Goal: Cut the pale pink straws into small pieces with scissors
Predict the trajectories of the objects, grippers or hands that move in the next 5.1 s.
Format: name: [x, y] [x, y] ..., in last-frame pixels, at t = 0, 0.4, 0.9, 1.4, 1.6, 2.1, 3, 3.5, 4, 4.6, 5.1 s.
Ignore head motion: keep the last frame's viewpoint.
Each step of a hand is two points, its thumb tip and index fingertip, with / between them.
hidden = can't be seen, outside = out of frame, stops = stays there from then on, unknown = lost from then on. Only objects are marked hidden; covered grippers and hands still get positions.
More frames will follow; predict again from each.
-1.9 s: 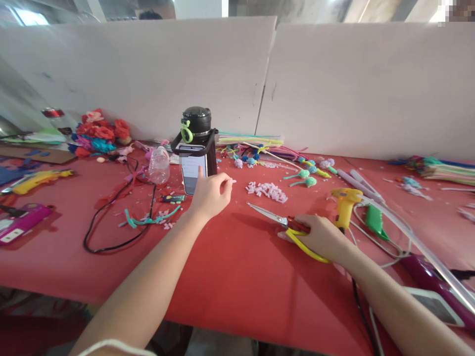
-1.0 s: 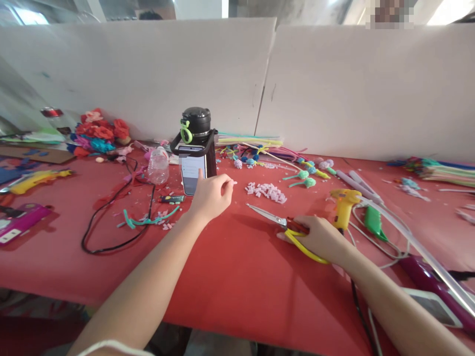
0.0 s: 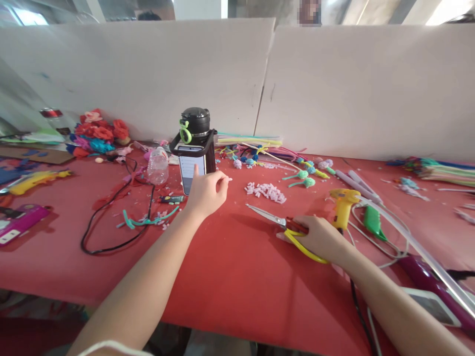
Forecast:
short pale pink straw piece: [230, 179] [229, 178] [235, 186] [237, 191] [236, 190] [236, 190] [236, 190] [242, 192] [250, 196] stops
left hand: [226, 180]/[229, 187] [225, 178]/[228, 186] [231, 186]/[232, 194] [234, 190]/[234, 198] [233, 190]/[234, 198] [232, 190]/[232, 198] [233, 189]/[234, 196] [240, 191]/[237, 200] [248, 194]/[245, 204] stops

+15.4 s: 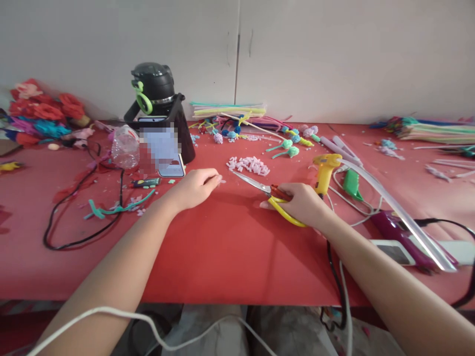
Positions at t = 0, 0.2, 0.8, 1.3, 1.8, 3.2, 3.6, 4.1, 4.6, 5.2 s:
yellow-handled scissors: [271, 191] [271, 192] [272, 187] [274, 183] [275, 183] [277, 182] [276, 180] [281, 179] stops
short pale pink straw piece: [223, 181] [192, 187] [221, 198] stops
short pale pink straw piece: hidden hidden hidden hidden [232, 164] [261, 195] [264, 195] stops
left hand: [220, 177]/[211, 188] [198, 182]/[186, 193] [219, 185]/[209, 191] [232, 165]/[231, 164] [231, 165]/[229, 165] [261, 193]/[257, 198] [262, 196]/[259, 201] [258, 197]/[257, 198] [262, 196]/[260, 197] [262, 193]/[260, 198]
right hand: [261, 204]/[291, 201] [261, 205]/[291, 202] [263, 199]/[288, 200] [264, 193]/[287, 197] [264, 193]/[287, 196] [262, 198]/[274, 197] [264, 198]/[276, 194] [266, 194]/[279, 192] stops

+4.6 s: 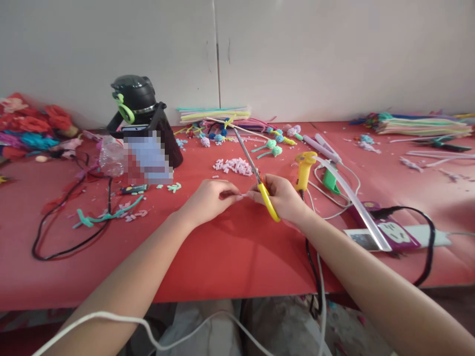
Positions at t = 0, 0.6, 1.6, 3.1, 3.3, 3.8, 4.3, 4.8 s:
yellow-handled scissors: [260, 181] [259, 182] [254, 191] stops
short pale pink straw piece: [243, 196] [244, 193] [212, 169] stops
left hand: [243, 197]/[242, 198] [243, 194]/[241, 199] [209, 169]/[207, 174] stops
right hand: [244, 196]/[259, 192] [243, 196]/[261, 193] [245, 204]/[272, 201] stops

